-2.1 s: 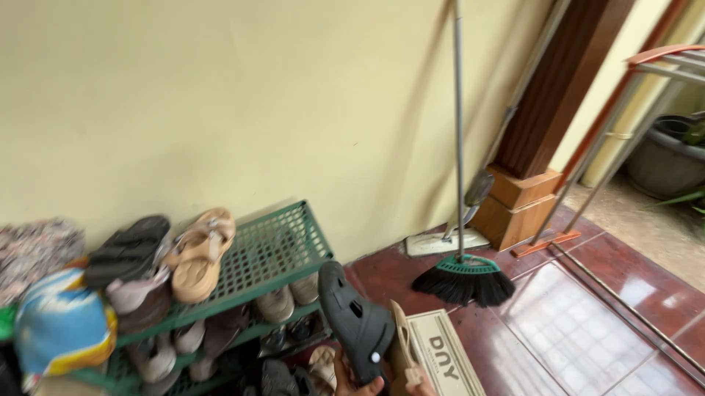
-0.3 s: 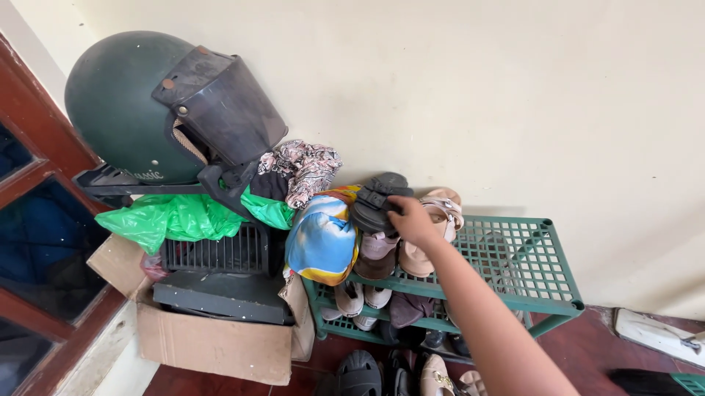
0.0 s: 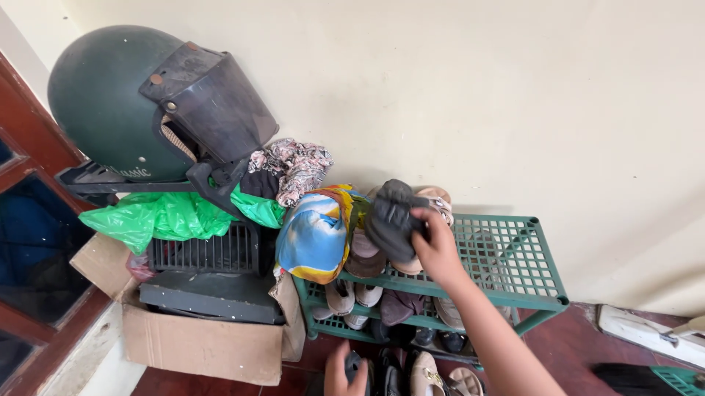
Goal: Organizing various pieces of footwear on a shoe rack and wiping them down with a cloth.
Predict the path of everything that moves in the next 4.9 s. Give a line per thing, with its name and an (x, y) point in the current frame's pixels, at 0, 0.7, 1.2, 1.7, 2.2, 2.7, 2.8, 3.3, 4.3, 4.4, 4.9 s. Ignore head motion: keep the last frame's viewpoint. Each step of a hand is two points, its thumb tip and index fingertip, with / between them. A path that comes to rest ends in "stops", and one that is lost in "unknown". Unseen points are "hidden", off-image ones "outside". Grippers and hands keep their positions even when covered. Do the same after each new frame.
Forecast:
black double-strap slide sandal: (394, 220) (395, 281) (377, 305) (427, 320) outside outside outside outside outside outside outside
tan strappy sandal: (431, 215) (431, 215) (420, 216) (525, 279) outside outside outside outside outside outside outside
left hand: (364, 362)/(342, 340) (408, 339)/(366, 310) (385, 361)/(363, 336) (427, 373)/(410, 349) outside outside outside outside outside outside outside
right hand: (415, 234)/(412, 214) (408, 337)/(395, 325) (405, 242)/(427, 233) (566, 335)/(525, 300) outside outside outside outside outside outside outside

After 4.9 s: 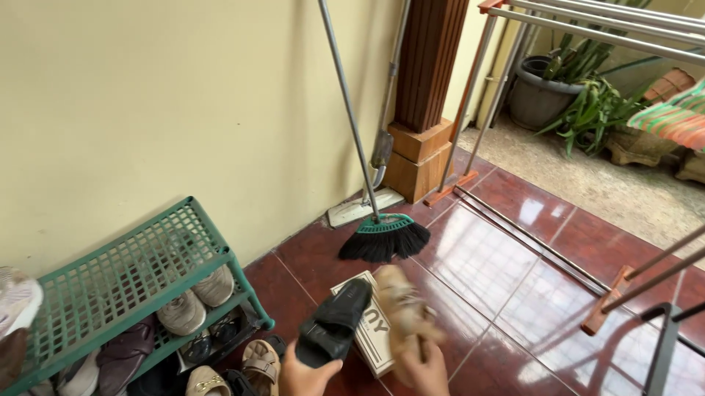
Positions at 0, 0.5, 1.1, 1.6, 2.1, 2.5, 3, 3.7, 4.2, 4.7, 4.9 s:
black double-strap slide sandal: (334, 321) (339, 333) outside outside outside stops
tan strappy sandal: (404, 317) (385, 339) outside outside hidden hidden hidden (267, 358) stops
left hand: (336, 358)/(304, 329) (342, 361)/(350, 375) outside outside outside outside outside outside outside outside outside
right hand: (402, 350)/(411, 329) (381, 372)/(387, 359) outside outside outside outside outside outside outside outside outside

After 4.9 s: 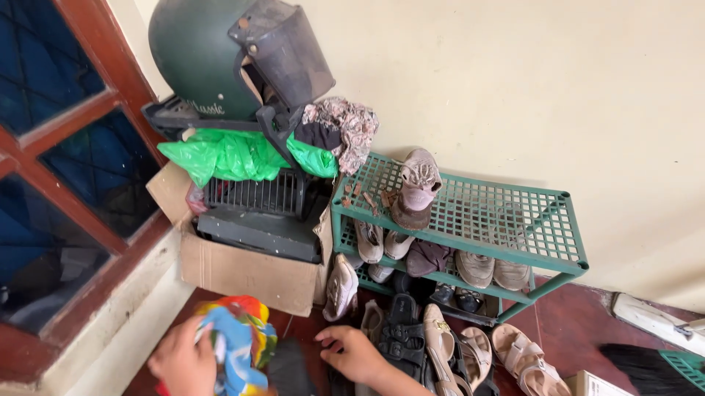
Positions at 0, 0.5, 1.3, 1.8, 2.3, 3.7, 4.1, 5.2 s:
black rubber clog: (289, 369) (289, 369) (289, 369) (289, 369) (289, 369) hidden outside outside
multicolored cloth: (236, 343) (246, 342) (360, 335) (323, 372) (308, 381) hidden hidden hidden
mauve knit sneaker with brown sole: (416, 188) (416, 188) (422, 177) (413, 177) (321, 314) (480, 352) outside outside
left hand: (202, 327)/(194, 318) (238, 314)/(231, 308) (344, 313)/(338, 304) (313, 336)/(309, 328) (314, 381)/(307, 370) unknown
right hand: (324, 355)/(318, 338) (351, 330)/(348, 318) (414, 200)/(427, 176) (408, 236)/(424, 225) (344, 369)/(350, 353) (517, 381)/(494, 365) outside outside

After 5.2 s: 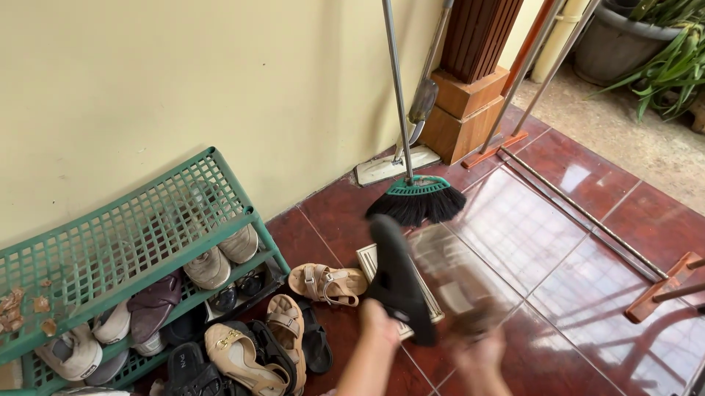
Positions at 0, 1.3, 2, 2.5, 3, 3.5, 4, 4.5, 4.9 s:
black rubber clog: (399, 280) (369, 279) (362, 297) (351, 295) (359, 288) (400, 300) (370, 292) (393, 296) (365, 290)
mauve knit sneaker with brown sole: (457, 280) (411, 285) (413, 280) (436, 283) (448, 274) (485, 275) (457, 267) (440, 271) (440, 267)
left hand: (373, 296)/(380, 279) (360, 279)/(359, 279) (331, 295)/(336, 291) (326, 299)/(336, 287) (334, 291)/(346, 278) (367, 300)/(378, 293) (351, 300)/(362, 289) (367, 301)/(376, 291) (339, 299)/(346, 285)
right hand: (501, 312)/(479, 306) (420, 318)/(421, 312) (415, 324)/(421, 302) (480, 302)/(469, 297) (497, 300)/(485, 287) (519, 292)/(515, 285) (476, 281)/(471, 293) (462, 284)/(460, 297) (477, 277)/(468, 279)

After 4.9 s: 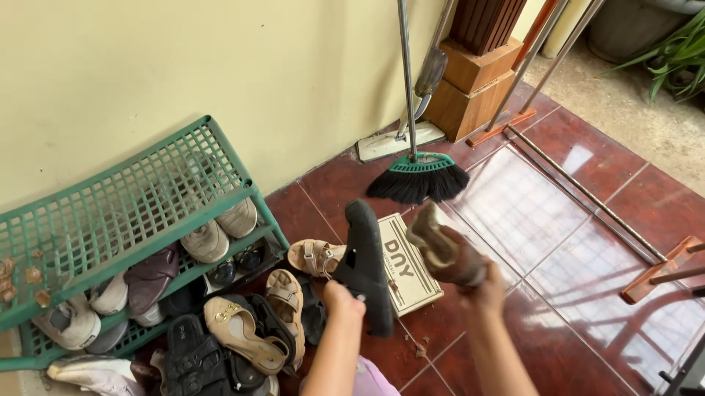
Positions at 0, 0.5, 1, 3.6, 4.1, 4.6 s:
black rubber clog: (366, 267) (378, 266) (371, 272) (408, 260) stops
mauve knit sneaker with brown sole: (445, 245) (426, 239) (422, 260) (436, 244) stops
left hand: (339, 275)/(347, 261) (350, 273)/(360, 263) (342, 274)/(353, 260) (279, 343)/(275, 340) outside outside
right hand: (483, 257)/(473, 259) (459, 248)/(455, 255) (453, 257)/(447, 259) unknown

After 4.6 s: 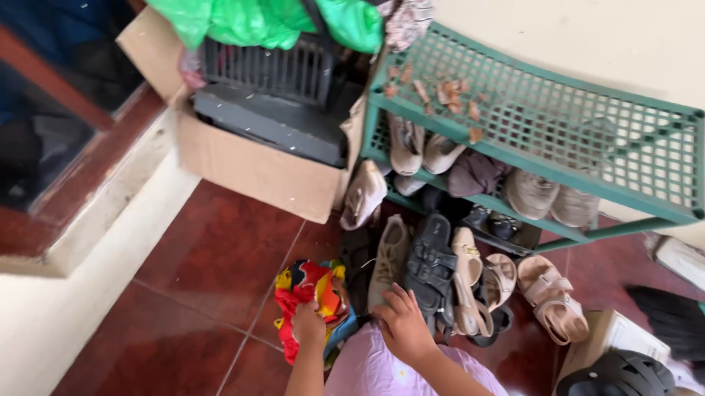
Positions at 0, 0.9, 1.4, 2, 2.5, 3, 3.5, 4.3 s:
multicolored cloth: (314, 307) (410, 271) (502, 322) (561, 353) (505, 268) (425, 91) (584, 153) (450, 102)
left hand: (321, 312)/(314, 298) (384, 283)/(362, 247) (514, 256)/(507, 231) (552, 354)/(542, 280) (461, 239)/(453, 206) (404, 146)/(396, 135) (476, 186)/(472, 166) (396, 137)/(382, 87)
right hand: (382, 321)/(374, 307) (446, 270)/(461, 234) (560, 315)/(611, 286) (574, 303)/(560, 286) (531, 224)/(553, 197) (378, 94)/(383, 47) (596, 116)/(587, 108) (453, 98)/(451, 92)

